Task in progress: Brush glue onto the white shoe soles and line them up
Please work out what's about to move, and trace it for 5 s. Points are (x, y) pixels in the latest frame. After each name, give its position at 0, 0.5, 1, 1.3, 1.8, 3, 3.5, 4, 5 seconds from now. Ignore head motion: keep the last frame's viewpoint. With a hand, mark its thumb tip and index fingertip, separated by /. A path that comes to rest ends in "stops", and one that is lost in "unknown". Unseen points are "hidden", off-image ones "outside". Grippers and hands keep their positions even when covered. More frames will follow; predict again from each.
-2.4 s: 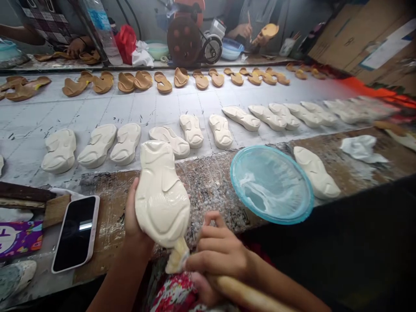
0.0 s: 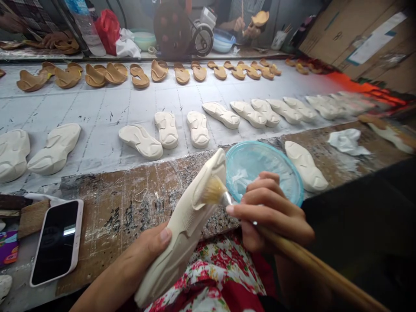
wooden-handled glue brush: (292, 250) (299, 241) (315, 226) (315, 234) (285, 268) (367, 205) (355, 232) (287, 252) (389, 187)
white shoe sole: (184, 227) (187, 197) (200, 193) (215, 200) (214, 187) hidden (244, 186) (241, 188) (237, 191)
left hand: (176, 222)/(196, 225) (175, 192)/(195, 191) (189, 192)/(206, 192) (200, 198)/(222, 202) (212, 198)/(214, 195) unknown
right hand: (245, 210)/(234, 213) (230, 232)/(223, 235) (254, 212)/(244, 209) (243, 221)/(235, 221) (249, 253)/(237, 251) (309, 186)/(304, 182) (299, 211)/(287, 213) (268, 238)/(255, 235) (327, 172)/(319, 164)

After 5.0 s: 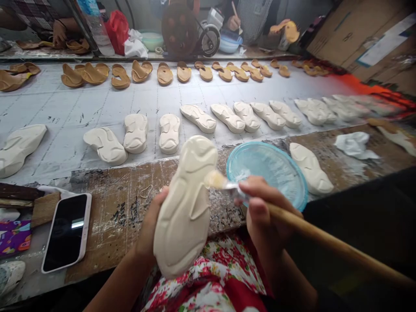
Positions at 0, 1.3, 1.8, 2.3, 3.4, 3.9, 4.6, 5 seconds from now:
wooden-handled glue brush: (306, 229) hidden hidden hidden (348, 217) (360, 214) (313, 171) (371, 225)
white shoe sole: (186, 206) (60, 144) stops
white shoe sole: (105, 145) (105, 145) (106, 142) (144, 147) (229, 207) (232, 210) (213, 181) (243, 180)
left hand: (168, 187)/(197, 190) (91, 143)/(94, 144) (106, 138)/(101, 138) (144, 160)/(151, 147) (224, 213)/(227, 202) (222, 200)/(232, 206) (208, 182)/(213, 179) (235, 179)/(248, 184)

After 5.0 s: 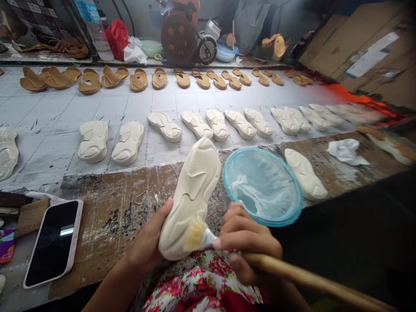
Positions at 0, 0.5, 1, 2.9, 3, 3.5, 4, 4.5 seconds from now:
wooden-handled glue brush: (286, 272) (295, 269) (240, 289) (343, 259) (329, 264) (268, 264) (369, 239) (318, 239)
white shoe sole: (190, 198) (197, 203) (195, 191) (238, 195) (230, 199) (200, 181) (211, 198) (229, 190)
left hand: (177, 198)/(198, 202) (185, 202)/(201, 201) (187, 196)/(191, 185) (233, 199)/(240, 194) (226, 193)/(242, 205) (176, 175)/(196, 164) (212, 178)/(229, 174) (217, 176)/(237, 177)
right hand: (232, 245)/(220, 243) (234, 245)/(222, 248) (218, 272)/(212, 270) (290, 239)/(272, 238) (294, 252)/(268, 246) (259, 254)/(247, 253) (311, 236)/(289, 245) (275, 211)/(260, 205)

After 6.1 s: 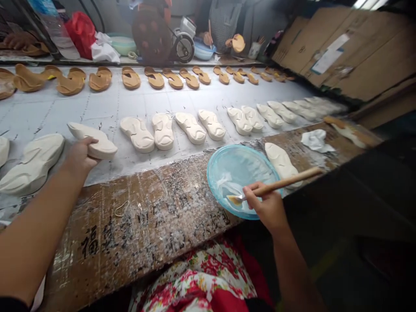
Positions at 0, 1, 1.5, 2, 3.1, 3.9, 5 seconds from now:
wooden-handled glue brush: (274, 185) (300, 238) (313, 230) (307, 178) (321, 223) (337, 177) (351, 203)
white shoe sole: hidden (193, 222) (196, 227) (188, 197) (219, 189) (168, 158) hidden
right hand: (242, 187)/(246, 196) (241, 203)/(237, 201) (250, 204)/(247, 207) (260, 179)/(258, 188) (262, 219)/(251, 218) (278, 176)/(276, 182) (302, 194)/(288, 196)

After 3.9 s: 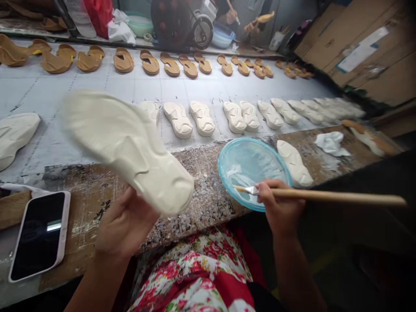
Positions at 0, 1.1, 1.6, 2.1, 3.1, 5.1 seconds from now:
wooden-handled glue brush: (318, 196) (310, 240) (271, 263) (241, 261) (334, 222) (307, 165)
white shoe sole: (130, 152) hidden (207, 199) (175, 181) (198, 190) (132, 123)
white shoe sole: (127, 107) (127, 107) (127, 107) (127, 107) (127, 107) (115, 120)
right hand: (254, 184)/(252, 192) (254, 217)/(243, 214) (237, 255)/(226, 247) (224, 254)/(221, 254) (283, 225)/(266, 233) (282, 169)/(284, 178)

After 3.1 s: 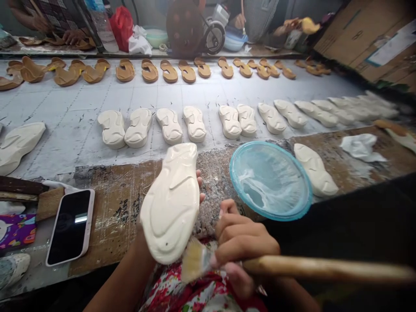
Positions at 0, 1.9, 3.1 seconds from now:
wooden-handled glue brush: (299, 268) (304, 178) (347, 231)
white shoe sole: (171, 203) (100, 134) (100, 134)
white shoe sole: (111, 127) (111, 128) (240, 204)
left hand: (170, 176)/(193, 170) (126, 125)/(126, 124) (239, 218)/(239, 206)
right hand: (232, 263)/(220, 267) (275, 182)/(278, 192) (296, 201)/(288, 200)

